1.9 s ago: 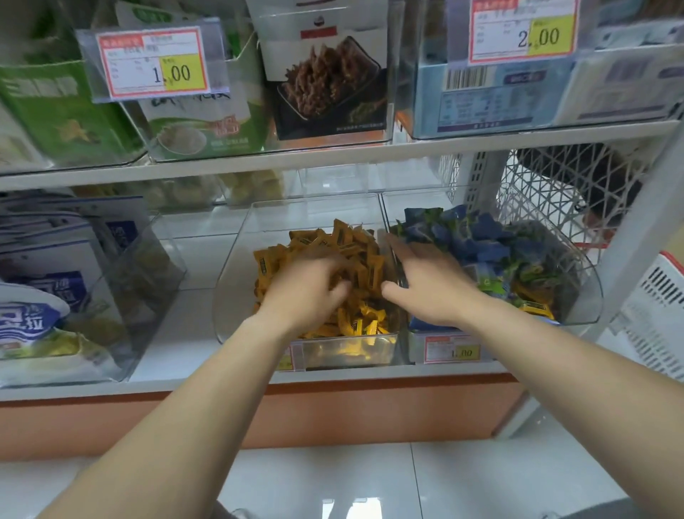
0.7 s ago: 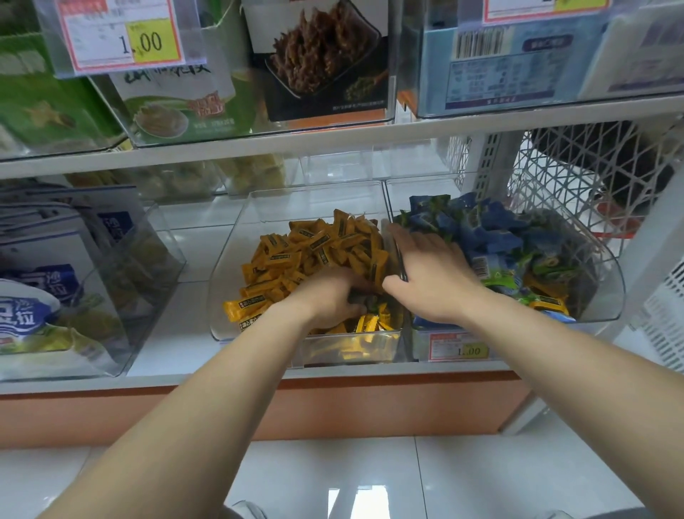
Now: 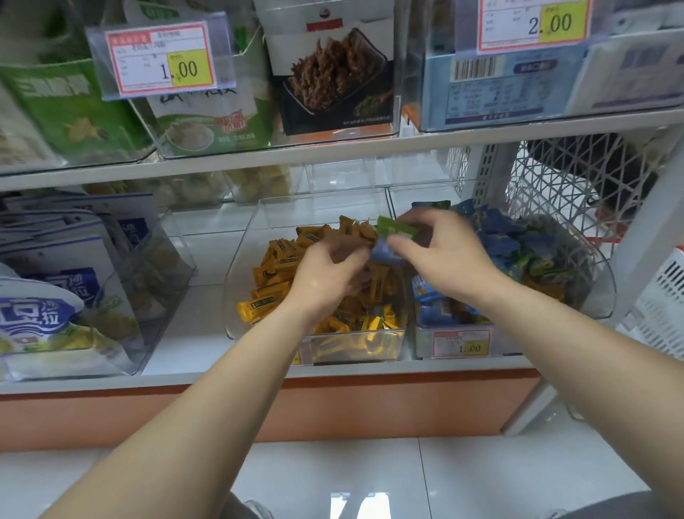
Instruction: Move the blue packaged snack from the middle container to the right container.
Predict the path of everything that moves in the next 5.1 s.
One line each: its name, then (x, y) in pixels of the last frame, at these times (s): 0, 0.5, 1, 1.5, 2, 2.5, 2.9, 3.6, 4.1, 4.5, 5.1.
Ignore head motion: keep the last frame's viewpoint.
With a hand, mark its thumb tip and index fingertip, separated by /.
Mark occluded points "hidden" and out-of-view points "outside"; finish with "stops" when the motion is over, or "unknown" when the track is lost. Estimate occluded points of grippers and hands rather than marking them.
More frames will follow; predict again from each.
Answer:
blue and green snack packet: (390, 240) (408, 239) (410, 241) (422, 229) (421, 237) hidden hidden hidden hidden hidden hidden
blue and green snack packet: hidden (375, 316) (384, 305) (381, 265) (433, 211) hidden hidden hidden hidden hidden hidden
blue and green snack packet: hidden hidden hidden hidden hidden hidden hidden hidden hidden (369, 235) (445, 218)
left hand: (366, 250)/(368, 243) (364, 316)/(367, 317) (378, 305)/(374, 304) (368, 256)/(377, 254) (375, 232)/(380, 232) (377, 254)/(375, 236) (385, 273)/(380, 247) (367, 247)/(353, 260) (352, 273)/(355, 271) (357, 230)/(356, 233) (327, 267)/(312, 258)
right hand: (388, 237)/(386, 229) (403, 233)/(408, 235) (405, 234)/(408, 237) (424, 224)/(428, 223) (419, 221)/(435, 194) (394, 243)/(410, 209) (392, 261)/(394, 233) (390, 259)/(396, 223) (391, 260)/(396, 231) (380, 249)/(397, 205) (434, 226)/(442, 215)

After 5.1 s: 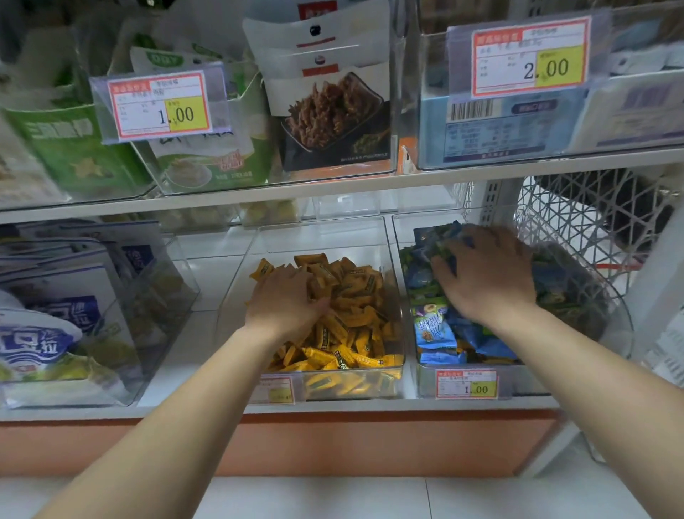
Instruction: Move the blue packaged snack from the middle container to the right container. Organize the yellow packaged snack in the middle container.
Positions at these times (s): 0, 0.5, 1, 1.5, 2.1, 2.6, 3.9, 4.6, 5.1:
pile of yellow snack packets: (331, 318) (332, 318) (340, 317) (323, 318) (336, 321) (341, 319) (319, 325) (317, 319) (315, 295)
left hand: (328, 297)/(313, 286) (363, 295)/(319, 256) (375, 293)/(354, 282) (318, 287)/(318, 247) (361, 290)/(328, 275) (376, 281)/(374, 278) (323, 284)/(280, 267) (311, 252)/(323, 273) (293, 232)/(315, 255)
right hand: (438, 257)/(446, 245) (386, 299)/(397, 267) (388, 294)/(395, 257) (387, 295)/(394, 264) (388, 296)/(397, 268) (387, 294)/(394, 263) (317, 292)/(331, 268) (324, 258)/(322, 269) (324, 237)/(325, 249)

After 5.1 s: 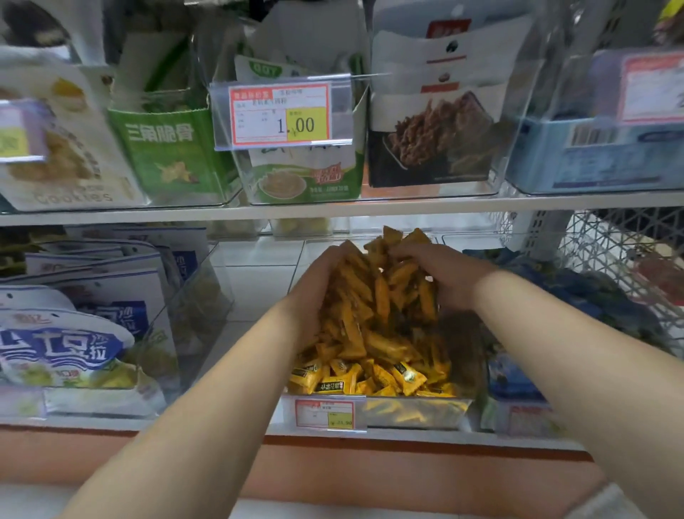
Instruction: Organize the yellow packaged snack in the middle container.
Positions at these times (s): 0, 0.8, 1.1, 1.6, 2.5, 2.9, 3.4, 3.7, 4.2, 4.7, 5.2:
pile of yellow snack packets: (379, 316) (382, 338) (379, 338) (377, 339) (363, 330) (376, 338) (369, 332) (361, 331) (366, 332) (347, 330) (349, 330)
left hand: (355, 248)/(375, 273) (372, 339)/(366, 318) (361, 340)/(357, 320) (364, 341)/(359, 318) (437, 358)/(426, 329) (404, 338)/(394, 323) (419, 357)/(412, 346) (411, 376)/(382, 311) (413, 371)/(382, 318) (363, 331)/(354, 352) (370, 322)/(375, 332)
right hand: (384, 255)/(381, 267) (381, 320)/(381, 310) (365, 331)/(375, 317) (373, 313)/(362, 295) (482, 284)/(488, 275) (445, 336)/(444, 278) (447, 339)/(442, 282) (447, 340)/(441, 283) (448, 342)/(438, 293) (374, 334)/(376, 345) (375, 323)/(375, 333)

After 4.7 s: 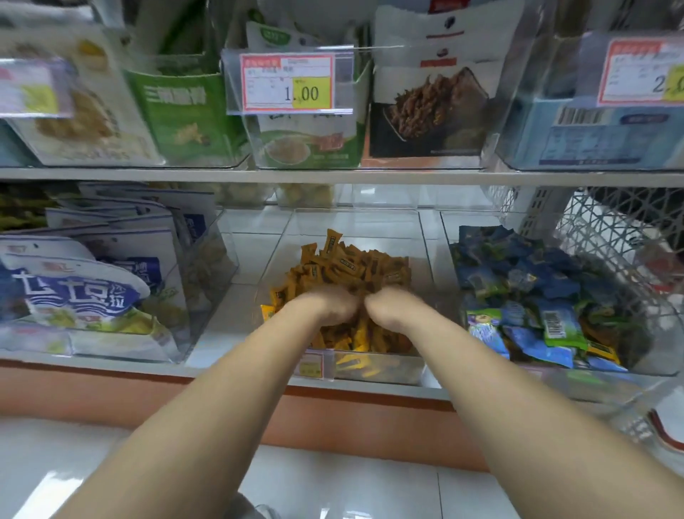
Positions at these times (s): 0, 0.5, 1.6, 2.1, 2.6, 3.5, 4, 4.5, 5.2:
blue and green snack packet: hidden hidden hidden hidden hidden hidden hidden (282, 298) (298, 292)
pile of yellow snack packets: (344, 294) (347, 295) (352, 297) (332, 307) (341, 298) (353, 299) (358, 313) (355, 311) (363, 311)
left hand: (359, 296)/(350, 315) (366, 288)/(370, 298) (339, 246)/(366, 256) (302, 248)/(302, 239) (268, 270)/(274, 252) (272, 269)/(277, 250) (274, 272)/(286, 258) (272, 271)/(279, 252) (271, 267)/(281, 254)
right hand: (369, 298)/(371, 310) (371, 290)/(371, 299) (364, 236)/(363, 251) (317, 258)/(318, 265) (336, 323)/(341, 302) (338, 319)/(352, 315) (289, 285)/(301, 247) (333, 318)/(339, 307) (293, 293)/(297, 293)

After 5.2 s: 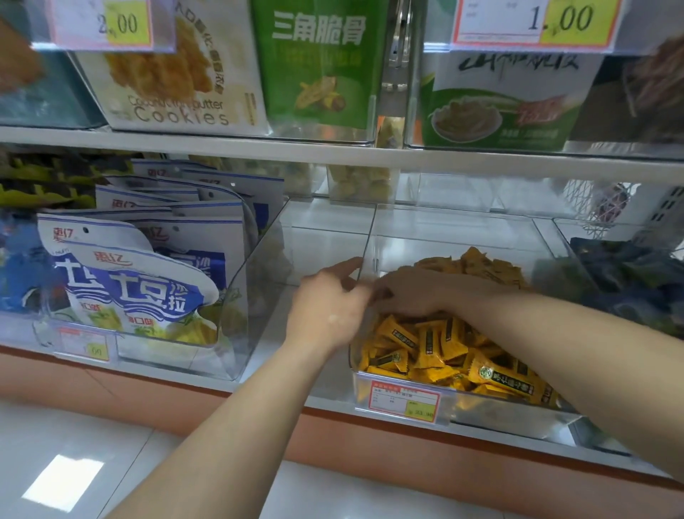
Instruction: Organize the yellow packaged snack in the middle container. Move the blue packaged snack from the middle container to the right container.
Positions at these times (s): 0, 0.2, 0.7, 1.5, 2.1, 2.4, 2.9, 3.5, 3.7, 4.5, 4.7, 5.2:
blue and green snack packet: (393, 309) (399, 307) (417, 303) (633, 271) hidden hidden hidden hidden hidden hidden hidden hidden
blue and green snack packet: hidden hidden hidden hidden hidden hidden hidden (526, 283) (526, 283) (569, 265) (648, 262) hidden
pile of yellow snack packets: (454, 334) (452, 334) (470, 344) (501, 330) (474, 329) (464, 331) (464, 335) (439, 331) (445, 338) (529, 339) (529, 339) (466, 327)
left hand: (373, 278)/(368, 259) (366, 280)/(367, 265) (374, 276)/(363, 251) (509, 313)/(501, 282) (552, 311)/(530, 282) (516, 298)/(502, 274) (532, 289)/(520, 262) (447, 293)/(432, 263) (456, 308)/(438, 272) (559, 249)/(561, 245) (551, 259)/(560, 247) (467, 316)/(472, 306)
right hand: (369, 305)/(368, 303) (374, 312)/(380, 317) (431, 330)/(409, 294) (594, 266)/(568, 261) (556, 319)/(575, 263) (564, 316)/(570, 264) (582, 322)/(571, 288) (581, 322)/(572, 284) (586, 321)/(572, 287) (582, 292)/(584, 247) (643, 267)/(628, 249) (568, 332)/(566, 270)

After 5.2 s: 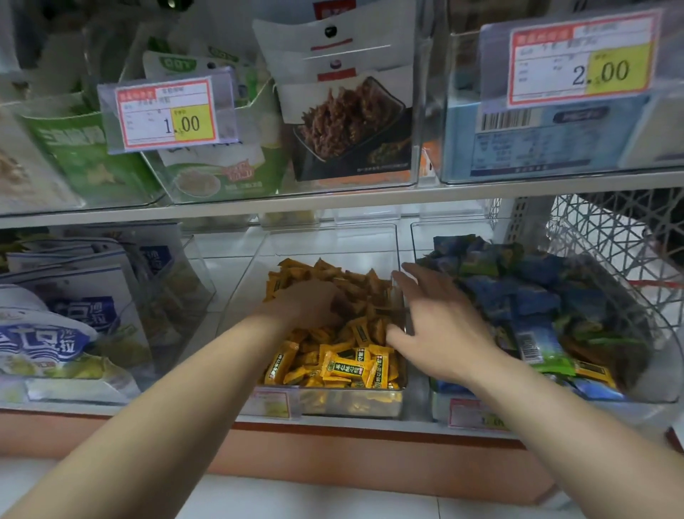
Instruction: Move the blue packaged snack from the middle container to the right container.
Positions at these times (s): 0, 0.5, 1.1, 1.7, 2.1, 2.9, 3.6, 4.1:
left hand: (344, 319)/(354, 309) (346, 315)/(348, 315) (370, 260)/(372, 261) (385, 311)/(383, 290) (392, 319)/(388, 297) (349, 276)/(342, 274) (363, 300)/(355, 293) (373, 345)/(376, 336)
right hand: (382, 324)/(391, 271) (390, 326)/(392, 273) (379, 281)/(380, 249) (388, 296)/(411, 261) (389, 317)/(405, 267) (395, 316)/(403, 267) (396, 317)/(403, 271) (476, 299)/(466, 265)

